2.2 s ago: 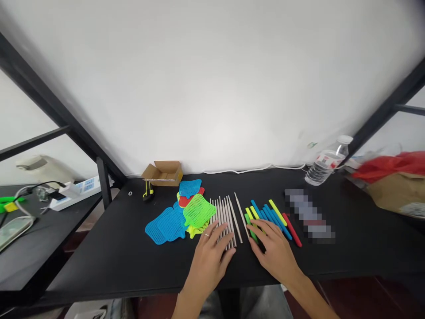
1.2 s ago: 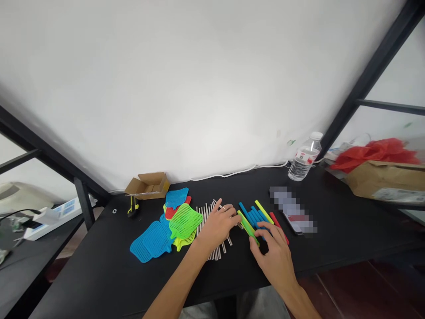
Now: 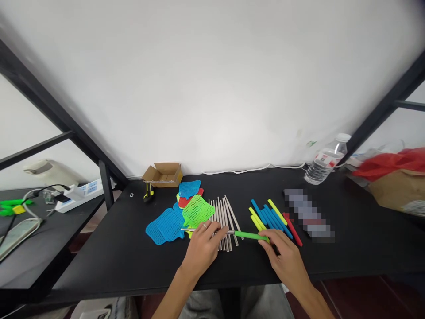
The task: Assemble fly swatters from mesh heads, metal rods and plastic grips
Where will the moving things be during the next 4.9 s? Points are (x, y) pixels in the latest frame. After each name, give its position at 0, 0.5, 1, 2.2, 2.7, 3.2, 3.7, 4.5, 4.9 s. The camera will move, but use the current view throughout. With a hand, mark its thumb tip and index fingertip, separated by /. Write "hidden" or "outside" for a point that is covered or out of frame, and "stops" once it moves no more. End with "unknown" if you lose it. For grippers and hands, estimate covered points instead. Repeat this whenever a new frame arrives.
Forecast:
green plastic grip: (252, 236) (254, 239) (254, 243) (253, 254) (249, 216) (258, 215) (258, 211) (262, 216) (255, 227)
metal rod: (208, 231) (208, 239) (209, 243) (213, 251) (224, 203) (234, 204) (236, 199) (236, 198) (227, 211)
green mesh swatter head: (198, 211) (198, 211) (198, 211) (198, 211) (199, 211) (192, 217) (192, 190) (193, 208) (193, 206)
left hand: (219, 235)/(229, 229) (223, 241)/(230, 234) (226, 247)/(231, 239) (219, 256)/(220, 250) (200, 224)/(189, 205) (194, 231)/(189, 211) (195, 199)/(193, 191) (187, 222)/(191, 218) (197, 225)/(178, 207)
right hand: (264, 241)/(259, 236) (267, 242)/(260, 237) (266, 244)/(260, 240) (260, 250)/(255, 247) (248, 217)/(246, 214) (256, 214)/(254, 212) (255, 213)/(256, 212) (260, 218)/(257, 212) (253, 226)/(249, 220)

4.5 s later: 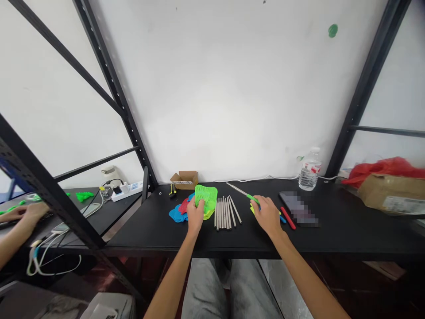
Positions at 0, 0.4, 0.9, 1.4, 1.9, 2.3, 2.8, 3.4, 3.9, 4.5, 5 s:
green plastic grip: (254, 199) (249, 207) stops
metal rod: (236, 189) (230, 197) (229, 203) (230, 203) (227, 205) stops
left hand: (202, 199)/(204, 199) (208, 202)/(196, 194) (212, 205)/(201, 201) (207, 203)/(196, 194) (201, 202)/(191, 195) stops
right hand: (253, 201)/(253, 199) (248, 207)/(246, 205) (247, 209)/(246, 208) (246, 209)/(248, 210) (245, 210)/(247, 213) (244, 210)/(246, 213) (245, 209)/(246, 213) (249, 212)/(245, 208) (249, 212)/(248, 210) stops

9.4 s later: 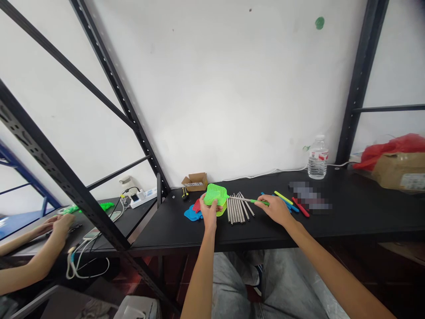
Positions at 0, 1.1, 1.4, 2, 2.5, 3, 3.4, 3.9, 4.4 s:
green plastic grip: (259, 202) (262, 202) (255, 199) (255, 198) (256, 199) (260, 194) (254, 182) (255, 185) (252, 186)
metal rod: (239, 198) (242, 198) (234, 197) (233, 196) (234, 196) (242, 190) (238, 183) stops
green mesh swatter head: (216, 194) (217, 193) (210, 193) (209, 193) (211, 193) (220, 186) stops
left hand: (217, 199)/(207, 193) (220, 199)/(209, 192) (212, 198)/(201, 195) (211, 199)/(200, 195) (214, 198)/(203, 194) (219, 202)/(215, 195) (230, 210)/(234, 208) stops
right hand: (257, 202)/(258, 203) (259, 199)/(259, 206) (256, 202)/(256, 200) (259, 200)/(259, 200) (258, 201)/(257, 201) (261, 193)/(261, 194) (251, 182)/(252, 183) (250, 185)/(251, 186) (255, 193)/(257, 195)

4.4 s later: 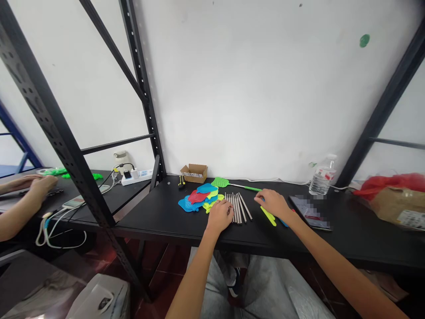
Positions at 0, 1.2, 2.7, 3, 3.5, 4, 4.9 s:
metal rod: (245, 206) (241, 198) (226, 197) (218, 195) stops
yellow plastic grip: (268, 216) (268, 216) (268, 216) (268, 216) (268, 215) (268, 213) (249, 212)
left hand: (230, 208)/(233, 210) (230, 207)/(233, 208) (227, 198)/(228, 198) (221, 195)/(221, 197) (223, 195)/(224, 195) (223, 195)/(223, 195) (223, 196)/(220, 196)
right hand: (256, 197)/(258, 199) (246, 204)/(249, 210) (240, 211)/(244, 219) (242, 210)/(244, 217) (272, 216)/(274, 219) (274, 218)/(273, 217) (257, 218)/(251, 218)

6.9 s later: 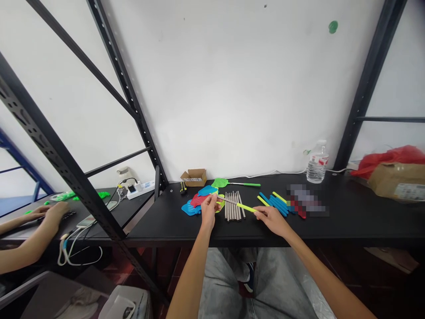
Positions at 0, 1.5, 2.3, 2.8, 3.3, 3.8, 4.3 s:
metal rod: (223, 199) (230, 194) (232, 192) (232, 192) (233, 191) (233, 190) (230, 196)
yellow mesh swatter head: hidden (214, 195) (213, 194) (214, 194) (214, 187) (215, 186) (203, 193)
left hand: (216, 195)/(219, 199) (216, 207)/(214, 200) (212, 198)/(207, 201) (213, 198)/(208, 199) (209, 195)/(207, 197) (214, 194)/(210, 193) (214, 194)/(213, 193)
right hand: (255, 212)/(251, 212) (258, 208)/(252, 208) stops

